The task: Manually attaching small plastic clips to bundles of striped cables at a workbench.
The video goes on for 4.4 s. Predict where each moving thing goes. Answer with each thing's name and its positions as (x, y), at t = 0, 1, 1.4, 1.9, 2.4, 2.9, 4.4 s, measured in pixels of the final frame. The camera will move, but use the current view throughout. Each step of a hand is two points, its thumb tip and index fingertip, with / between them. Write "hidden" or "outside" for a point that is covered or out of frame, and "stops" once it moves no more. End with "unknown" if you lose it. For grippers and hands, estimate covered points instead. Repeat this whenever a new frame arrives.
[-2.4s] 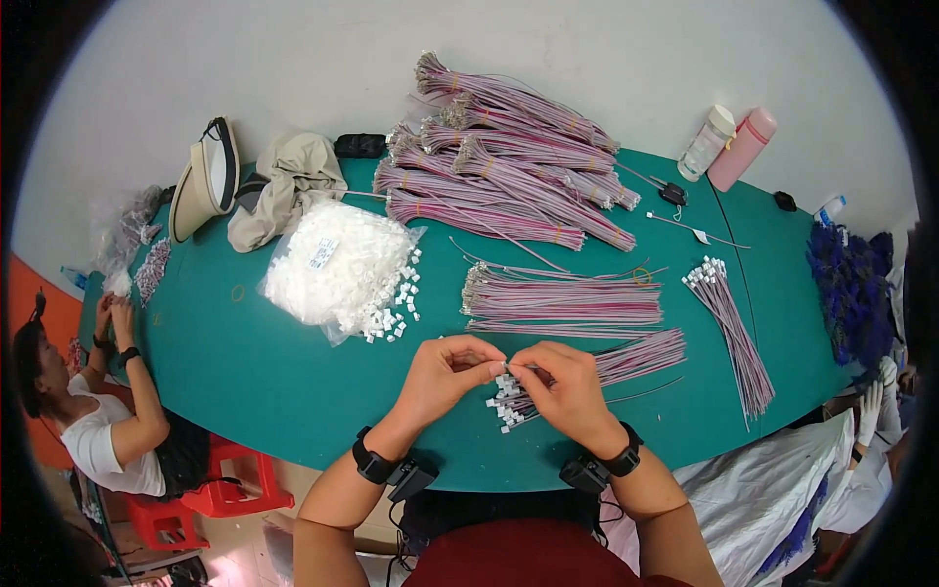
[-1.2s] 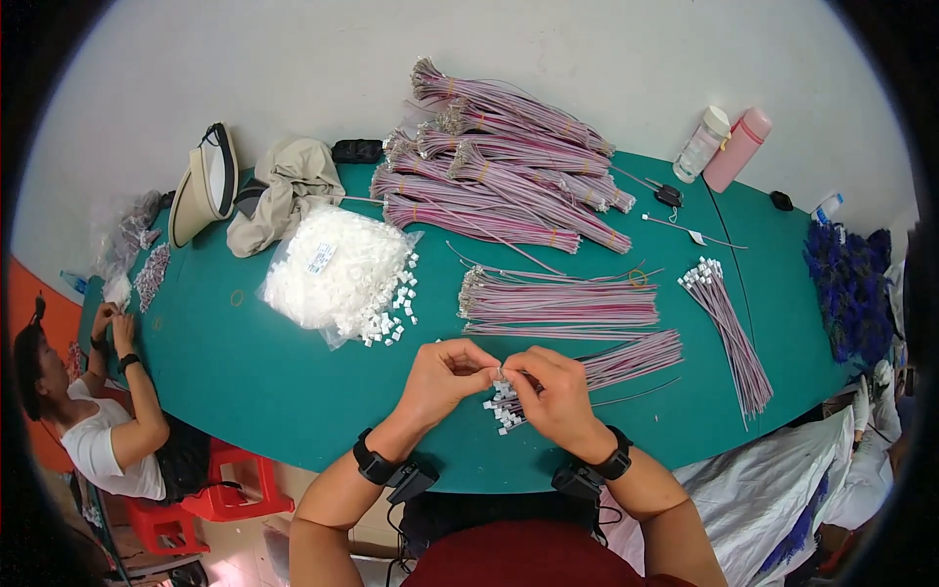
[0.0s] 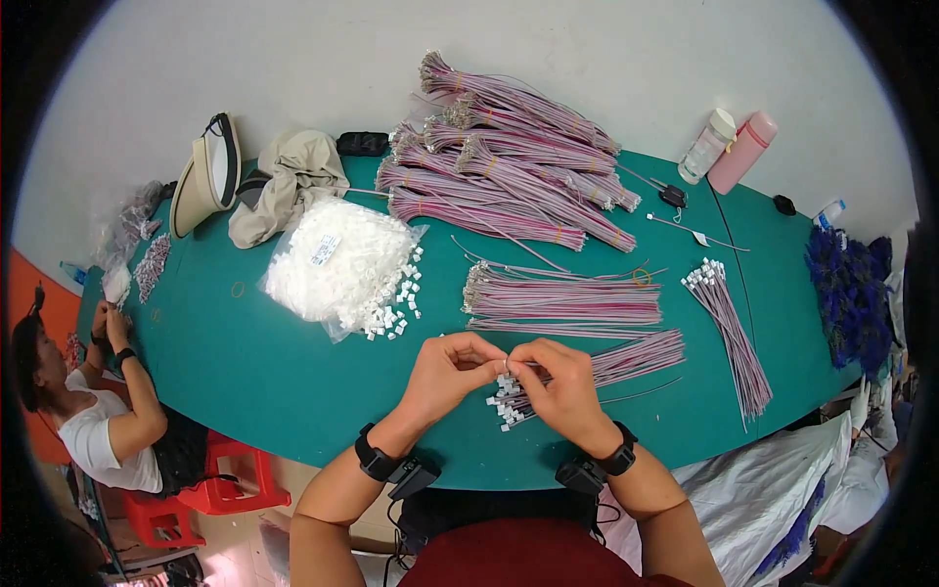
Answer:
pink and grey striped cable: hidden hidden (575, 336) (571, 339) (601, 347) stops
left hand: (500, 368)/(502, 359) (496, 365)/(495, 357) (487, 353)/(489, 340) (477, 345)/(479, 328) (495, 358)/(495, 355) (498, 360)/(495, 359) (444, 348)/(443, 334)
right hand: (515, 364)/(516, 359) (526, 368)/(527, 362) (546, 337)/(548, 331) (551, 343)/(552, 335) (525, 359)/(523, 351) (528, 358)/(527, 350) (528, 350)/(528, 345)

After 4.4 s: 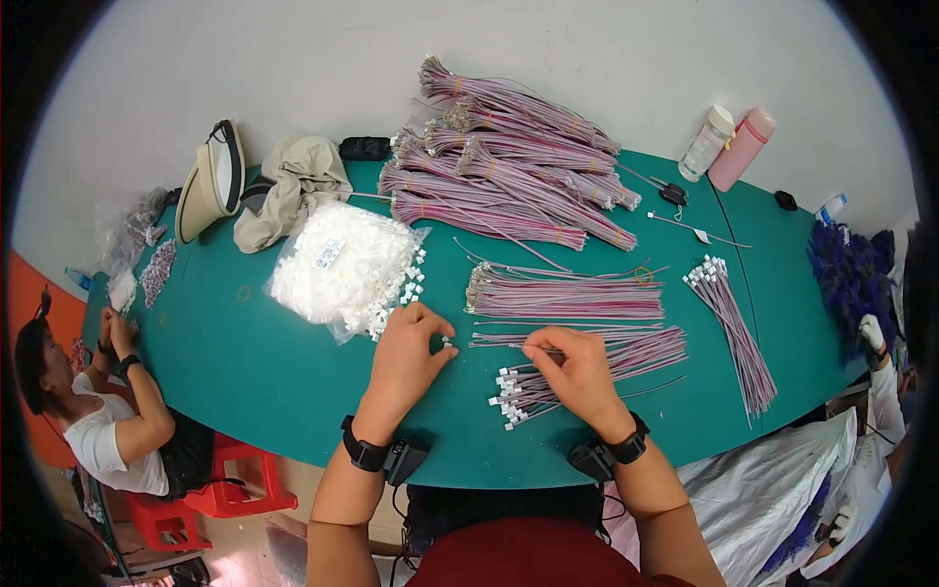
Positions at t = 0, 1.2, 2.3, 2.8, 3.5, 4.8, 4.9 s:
small white plastic clip: (446, 342) (495, 354) (498, 352) (497, 352) (501, 356) stops
left hand: (447, 348)/(447, 334) (489, 350)/(496, 340) (492, 350)/(497, 342) (496, 352)/(504, 341) (496, 355)/(500, 347) (500, 363)/(501, 353) (500, 362)/(502, 352)

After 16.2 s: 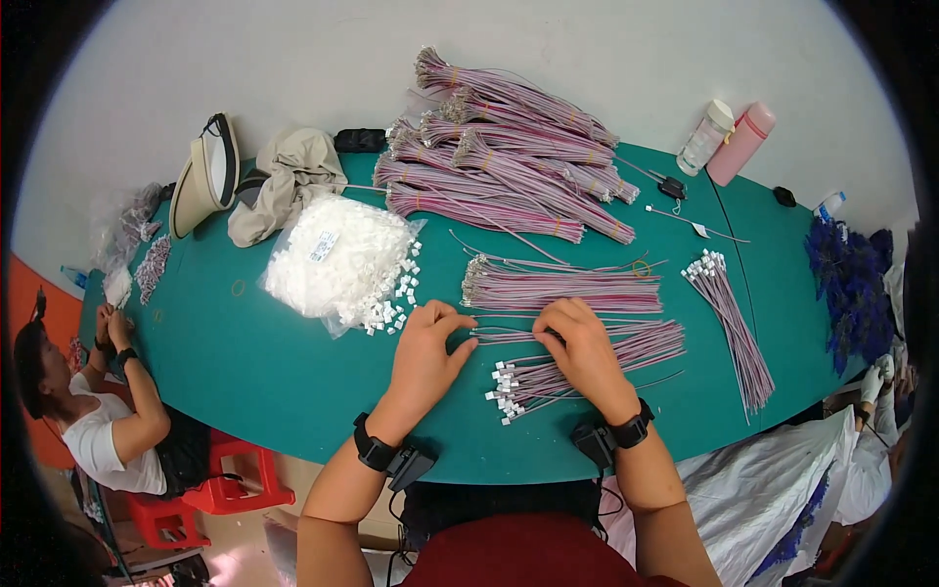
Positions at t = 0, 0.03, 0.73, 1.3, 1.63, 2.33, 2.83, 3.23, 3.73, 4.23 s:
pink and grey striped cable: (569, 333) (569, 333) (593, 341) (599, 340) (599, 340) (598, 341) (603, 336) stops
small white plastic clip: hidden hidden (428, 328) (428, 328) (428, 328) (428, 328) (429, 328) (468, 333) (493, 347) (498, 350)
left hand: (469, 341)/(469, 324) (469, 341)/(469, 325) (495, 353)/(492, 353) (498, 359)/(498, 349) (498, 356)/(496, 349) (499, 357)/(493, 348) (435, 334)/(436, 323) (460, 342)/(459, 330) (489, 348)/(491, 335) (492, 354)/(494, 340)
right hand: (540, 337)/(542, 330) (541, 337)/(543, 330) (515, 361)/(514, 355) (522, 352)/(515, 347) (520, 353)/(513, 349) (517, 357)/(518, 353) (524, 349)/(524, 342) (525, 351)/(523, 345) (521, 355)/(521, 351) (519, 356)/(518, 353)

